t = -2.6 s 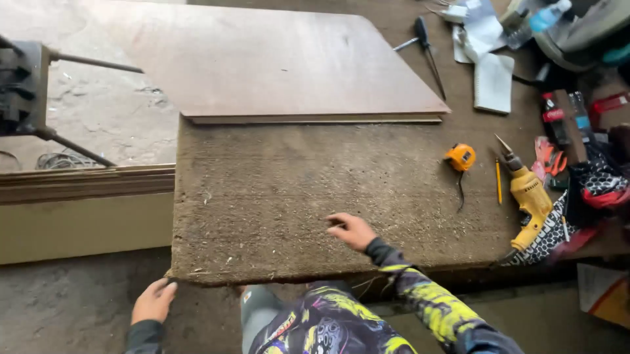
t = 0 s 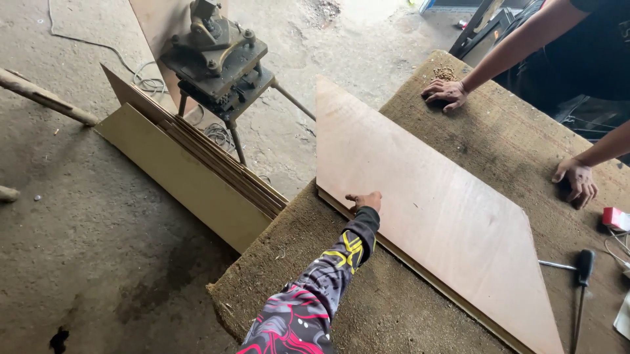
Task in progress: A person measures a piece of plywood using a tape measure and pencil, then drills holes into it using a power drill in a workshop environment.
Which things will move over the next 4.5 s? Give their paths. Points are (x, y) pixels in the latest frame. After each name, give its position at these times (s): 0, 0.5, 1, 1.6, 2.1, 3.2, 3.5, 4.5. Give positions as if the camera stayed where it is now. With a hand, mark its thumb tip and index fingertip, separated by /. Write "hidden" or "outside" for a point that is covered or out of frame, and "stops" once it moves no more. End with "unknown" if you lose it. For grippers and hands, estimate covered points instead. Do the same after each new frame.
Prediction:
trapezoid plywood panel: (428, 211) (430, 202) (427, 197) outside outside outside stops
left hand: (370, 210)/(373, 204) (334, 180)/(312, 165) (321, 198)/(325, 193) (198, 267)/(242, 244) (228, 348)/(219, 298) outside outside outside

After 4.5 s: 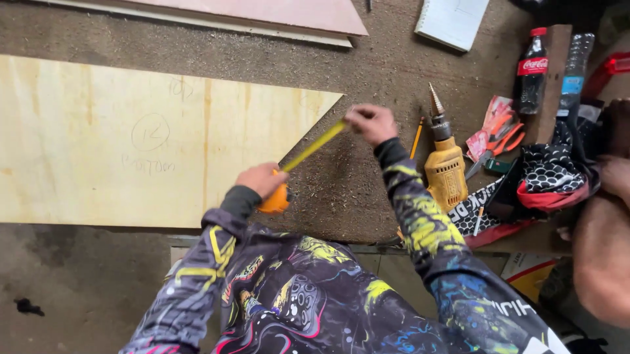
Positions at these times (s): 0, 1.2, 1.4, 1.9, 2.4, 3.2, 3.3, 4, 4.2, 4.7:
orange tape measure: (275, 198) (302, 218) (300, 219) (299, 214) (302, 210) (301, 211) (301, 210) (299, 213) (299, 213) (297, 219)
yellow pencil: (416, 139) (416, 139) (416, 139) (416, 155) (408, 151) (332, 129) (331, 130) (330, 133) (333, 135) (336, 111)
left hand: (291, 174)/(282, 172) (290, 169)/(286, 192) (285, 171)/(280, 193) (283, 171)/(279, 191) (284, 172)/(278, 189) (283, 174)/(277, 187) (283, 173)/(277, 187) (284, 173)/(277, 187) (284, 173)/(278, 187) (290, 178)/(280, 197)
right hand: (343, 119)/(346, 114) (345, 125)/(348, 124) (341, 128)/(344, 126) (402, 158)/(414, 153) (404, 157)/(412, 153) (309, 152)/(307, 147) (310, 153)/(309, 149) (309, 153)/(309, 150) (310, 153)/(309, 150) (304, 131)/(305, 131)

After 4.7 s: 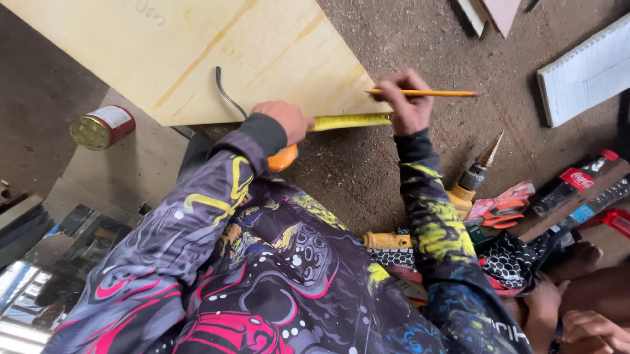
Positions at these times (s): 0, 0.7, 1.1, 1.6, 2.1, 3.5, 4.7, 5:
trapezoid plywood panel: (162, 20) outside outside outside stops
orange tape measure: (282, 157) (183, 134) (178, 162) (196, 158) (198, 155) (193, 156) (190, 156) (169, 162)
yellow pencil: (423, 93) (431, 43) (308, 83) (272, 94) (253, 93) (322, 92) (320, 79) (359, 84)
left hand: (316, 122)/(290, 132) (147, 72)/(181, 107) (201, 121)/(196, 140) (218, 118)/(215, 130) (215, 105)/(203, 121) (214, 103)/(199, 122) (215, 109)/(199, 133) (219, 126)/(215, 137)
right hand: (373, 87)/(373, 86) (424, 57)/(439, 48) (313, 88)/(308, 69) (289, 108)/(292, 99) (271, 102)/(275, 97) (289, 93)/(291, 84) (288, 89)/(293, 83) (338, 89)/(330, 95)

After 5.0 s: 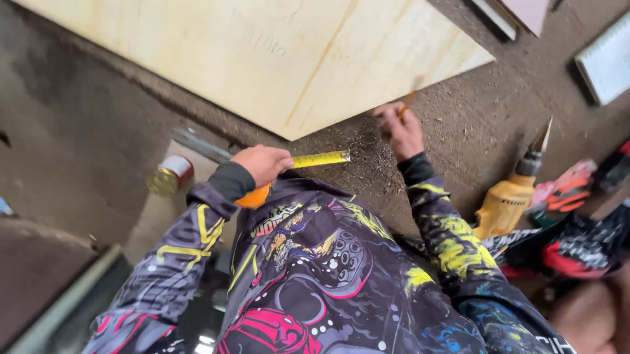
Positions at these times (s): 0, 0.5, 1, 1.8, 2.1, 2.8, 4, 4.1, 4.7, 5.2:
orange tape measure: (253, 195) (263, 69) (271, 57) (273, 57) (274, 59) (383, 2) outside outside outside outside
yellow pencil: (408, 101) (345, 128) (346, 160) (350, 151) (350, 151) (433, 138) (466, 107) (466, 106) (444, 116) (422, 129)
left hand: (290, 158)/(285, 168) (306, 80)/(287, 63) (313, 74)/(297, 54) (316, 74)/(299, 54) (316, 76)/(298, 56) (427, 33)/(392, 14) (434, 25)/outside (434, 26)/outside (343, 10)/outside outside
right hand: (385, 108)/(377, 114) (325, 129)/(324, 130) (336, 125)/(341, 125) (335, 123)/(340, 123) (336, 124)/(341, 123) (428, 98)/(426, 104) (454, 71)/(453, 76) (456, 72)/(454, 75) (432, 105)/(411, 119) (440, 201)/(452, 214)

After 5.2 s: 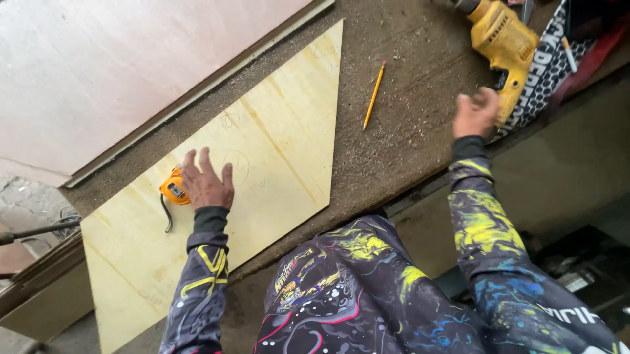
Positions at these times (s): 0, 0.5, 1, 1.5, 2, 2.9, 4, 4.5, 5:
yellow power drill: (504, 47) (501, 29) (471, 49) (411, 50) (400, 47) (378, 59) outside hidden hidden
left hand: (227, 161)/(205, 147) (309, 92)/(278, 78) (343, 73)/(312, 51) (339, 66)/(308, 53) (335, 65)/(307, 52) (303, 70)/(301, 49) (286, 45)/(296, 31) (287, 42)/(297, 32) (290, 49)/(298, 40)
right hand: (462, 92)/(483, 85) (519, 74)/(503, 80) (523, 100)/(507, 63) (492, 93)/(462, 29) (486, 82)/(450, 23) (449, 96)/(429, 24) outside unknown

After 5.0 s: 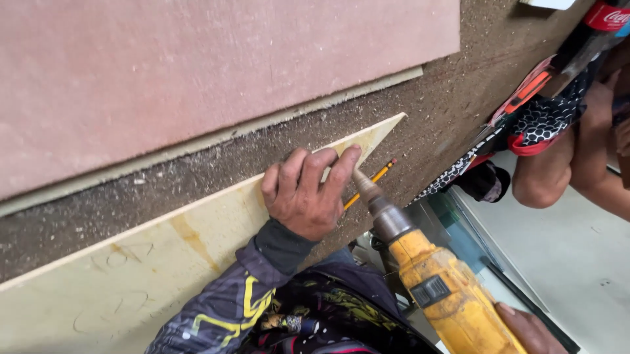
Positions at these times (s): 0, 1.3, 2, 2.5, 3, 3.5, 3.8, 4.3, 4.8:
left hand: (336, 165)/(352, 148) (260, 278)/(229, 260) (273, 281)/(227, 252) (270, 279)/(229, 252) (237, 281)/(228, 263) (233, 282)/(227, 258) (229, 286)/(225, 256) (226, 292)/(220, 255) (230, 281)/(222, 260)

